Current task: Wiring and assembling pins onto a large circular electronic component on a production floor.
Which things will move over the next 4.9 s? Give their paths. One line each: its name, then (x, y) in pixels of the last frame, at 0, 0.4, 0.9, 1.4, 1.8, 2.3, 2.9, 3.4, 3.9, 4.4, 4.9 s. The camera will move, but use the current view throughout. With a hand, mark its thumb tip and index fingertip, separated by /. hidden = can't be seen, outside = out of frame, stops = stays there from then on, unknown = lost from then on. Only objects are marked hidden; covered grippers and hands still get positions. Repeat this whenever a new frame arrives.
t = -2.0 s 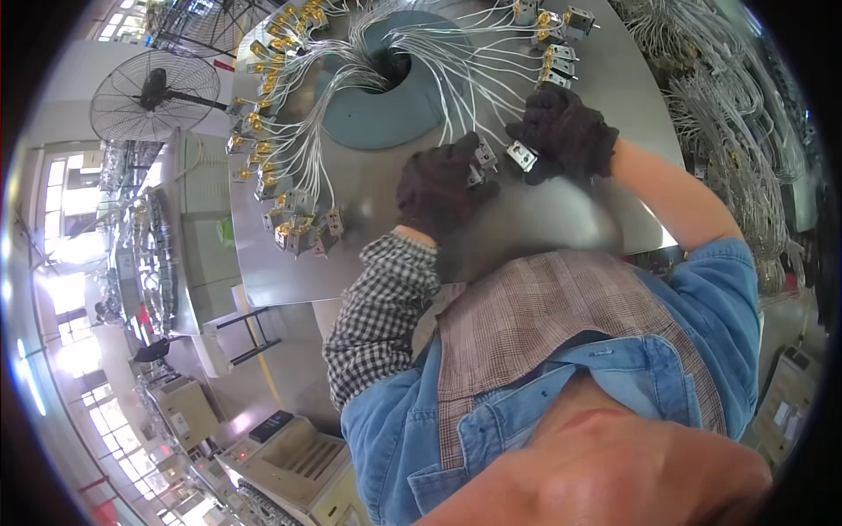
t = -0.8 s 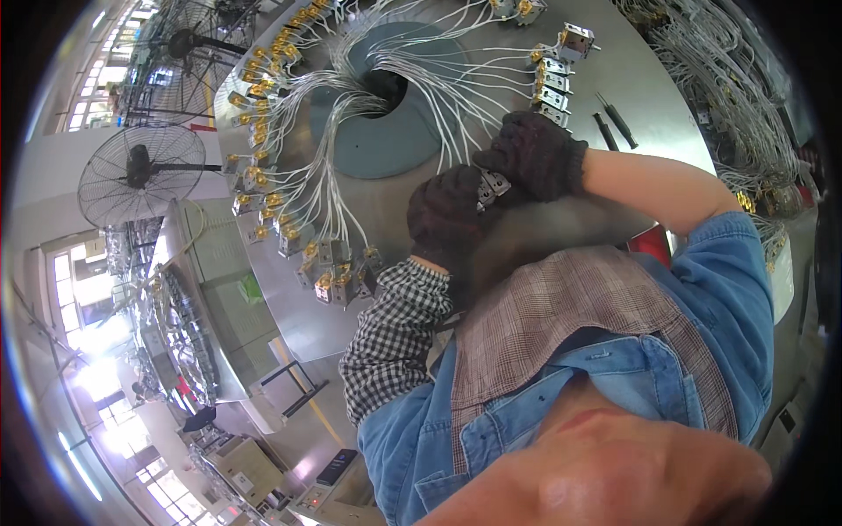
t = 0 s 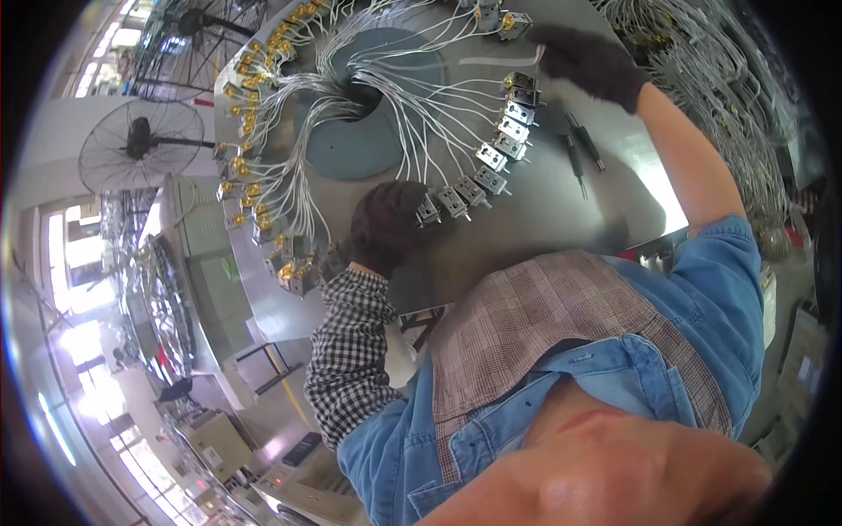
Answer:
left hand: (444, 221)/(419, 187) (487, 224)/(436, 162) (507, 183)/(462, 145) (503, 183)/(463, 148) (501, 176)/(461, 153) (491, 173)/(458, 147) (496, 175)/(464, 151) (492, 183)/(461, 161) (493, 185)/(460, 158) (502, 188)/(463, 166) (414, 153)/(368, 140)
right hand: (545, 63)/(533, 34) (530, 120)/(499, 75) (524, 131)/(485, 105) (504, 130)/(478, 117) (503, 148)/(463, 119) (518, 119)/(476, 94) (516, 140)/(477, 121) (544, 148)/(499, 134) (510, 132)/(470, 112) (530, 155)/(482, 131) (504, 7)/outside

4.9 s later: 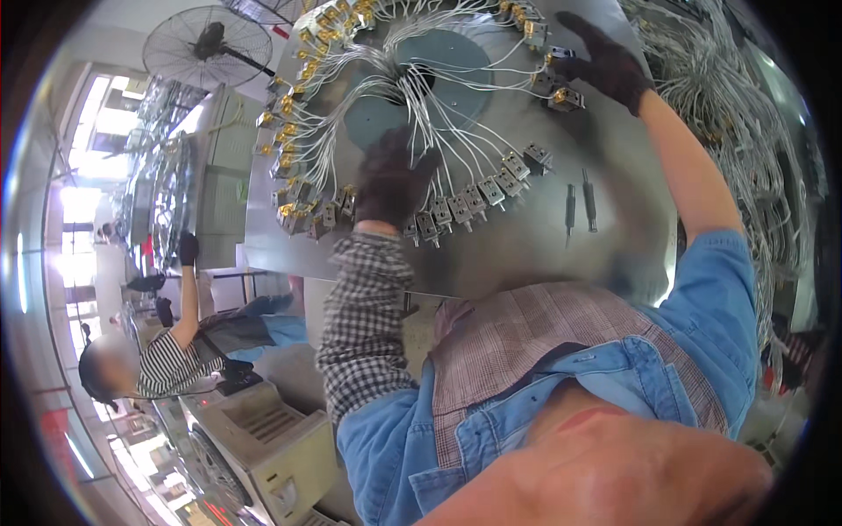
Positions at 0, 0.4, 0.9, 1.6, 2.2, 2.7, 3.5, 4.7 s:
bundle of metal thermostats with silver capillary tubes: (412, 84) (411, 85) (416, 82) (390, 99) (389, 94) (393, 89) (339, 92) (414, 81)
left hand: (431, 152)/(399, 126) (552, 179)/(528, 132) (548, 198)/(522, 164) (533, 187)/(504, 177) (533, 179)/(499, 145) (542, 183)/(511, 155) (324, 114)/(283, 88) (363, 64)/(361, 44)
right hand: (563, 54)/(566, 13) (547, 125)/(545, 96) (565, 145)/(537, 111) (526, 170)/(502, 143) (546, 159)/(512, 122) (535, 145)/(510, 122) (483, 178)/(464, 117) (538, 179)/(549, 145)

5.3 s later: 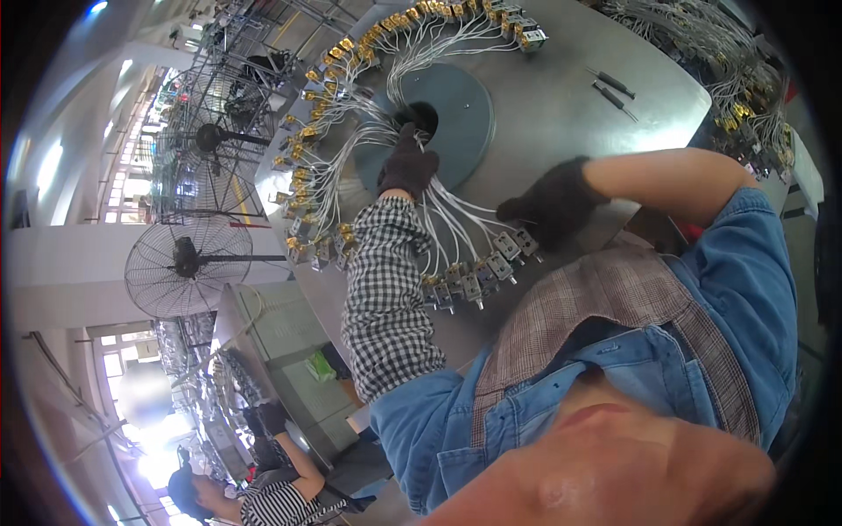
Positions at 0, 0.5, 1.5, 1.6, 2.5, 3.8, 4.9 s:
bundle of metal thermostats with silver capillary tubes: (410, 129) (404, 131) (425, 111) (424, 108) (414, 132) (426, 118) (423, 119)
left hand: (437, 151)/(406, 128) (402, 162)/(389, 139) (415, 121)/(415, 106) (416, 120)/(414, 93) (565, 179)/(530, 156) (593, 125)/(538, 112) (574, 117)/(531, 115)
right hand: (543, 251)/(519, 224) (496, 27)/(480, 3) (559, 91)/(527, 62) (567, 89)/(535, 62) (568, 168)/(533, 144) (574, 118)/(527, 109) (553, 121)/(515, 104)

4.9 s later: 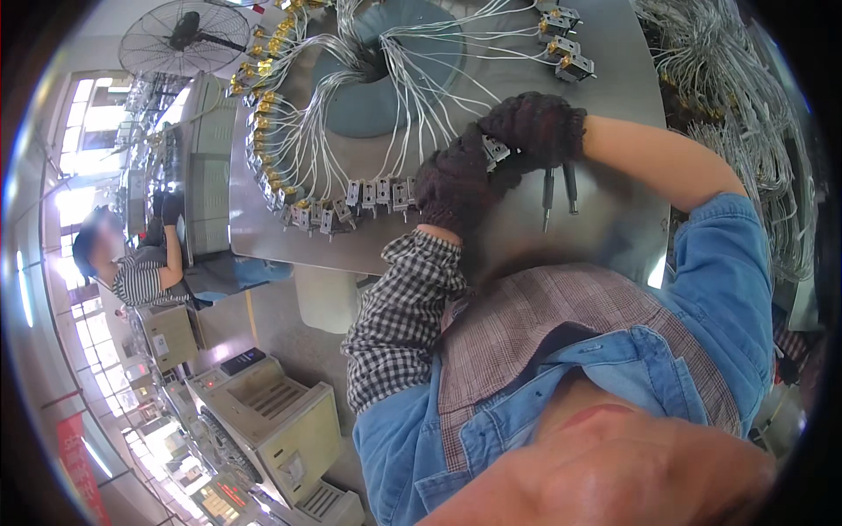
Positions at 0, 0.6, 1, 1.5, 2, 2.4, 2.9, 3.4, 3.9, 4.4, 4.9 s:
bundle of metal thermostats with silver capillary tubes: (382, 60) (385, 56) (384, 59) (382, 58) (385, 62) (383, 65) (375, 61) (370, 62) (392, 52) (362, 64) (370, 65)
left hand: (511, 170)/(477, 131) (499, 183)/(465, 140) (497, 186)/(459, 133) (535, 168)/(493, 116) (537, 182)/(498, 157) (534, 179)/(499, 145) (327, 120)/(303, 95) (311, 79)/(306, 67) (304, 72)/(305, 50) (433, 228)/(427, 209) (466, 219)/(436, 178)
right hand: (519, 146)/(495, 104) (531, 126)/(494, 80) (528, 37)/outside (550, 147)/(518, 98) (538, 161)/(519, 135) (536, 169)/(501, 123) (519, 169)/(511, 106) (406, 242)/(420, 182) (512, 154)/(542, 97) (527, 17)/outside (548, 167)/(520, 101)

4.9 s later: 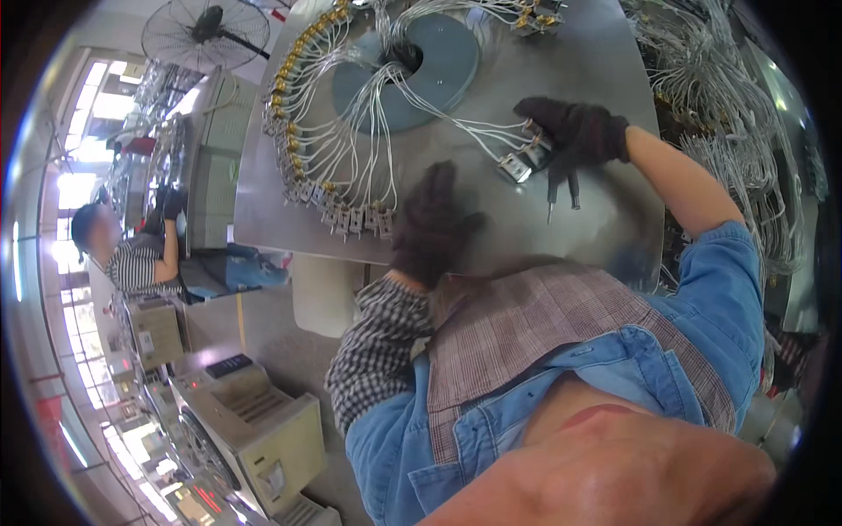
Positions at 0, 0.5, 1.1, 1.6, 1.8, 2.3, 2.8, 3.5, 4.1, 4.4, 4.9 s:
bundle of metal thermostats with silver capillary tubes: (397, 66) (393, 70) (391, 64) (396, 66) (392, 67) (411, 70) (401, 65) (374, 76) (380, 79) (383, 75) (387, 74)
left hand: (476, 210)/(451, 169) (476, 209)/(465, 182) (420, 128)/(376, 93) (390, 91)/(385, 85) (388, 94)/(384, 85) (371, 94)/(369, 84) (367, 64)/(369, 55) (421, 170)/(426, 123) (451, 213)/(434, 164) (447, 219)/(429, 173) (434, 200)/(418, 158)
right hand: (551, 168)/(527, 109) (484, 165)/(483, 154) (486, 206)/(487, 160) (444, 79)/(444, 39) (435, 29)/outside (440, 32)/(443, 27) (440, 62)/(445, 45) (484, 177)/(479, 143) (484, 186)/(480, 146) (490, 172)/(503, 127) (446, 213)/(432, 183)

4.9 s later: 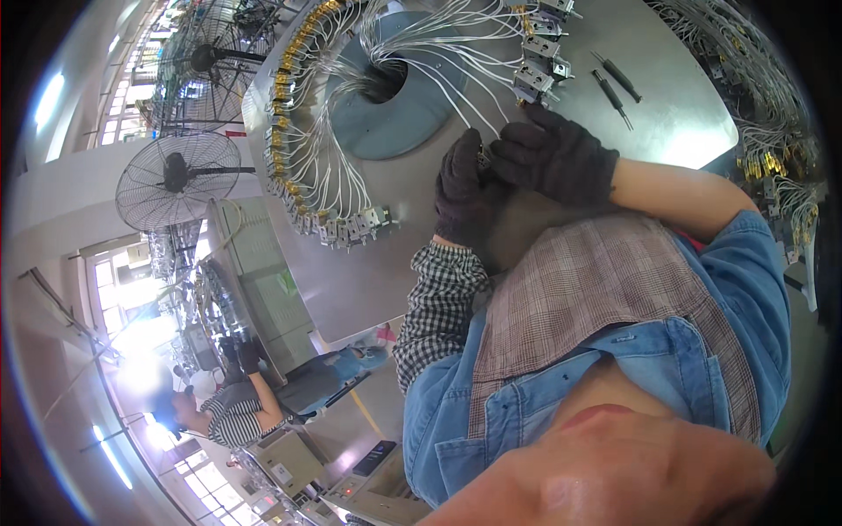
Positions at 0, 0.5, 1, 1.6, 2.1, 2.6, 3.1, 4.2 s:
left hand: (510, 172)/(471, 136) (514, 175)/(472, 123) (532, 171)/(495, 124) (527, 187)/(497, 146) (526, 188)/(495, 149) (529, 176)/(492, 131) (513, 152)/(488, 115) (560, 134)/(514, 86)
right hand: (530, 176)/(499, 155) (524, 158)/(490, 133) (550, 101)/(520, 47) (540, 103)/(506, 69) (557, 134)/(533, 95) (530, 135)/(496, 117) (517, 125)/(494, 104) (548, 47)/(529, 14)

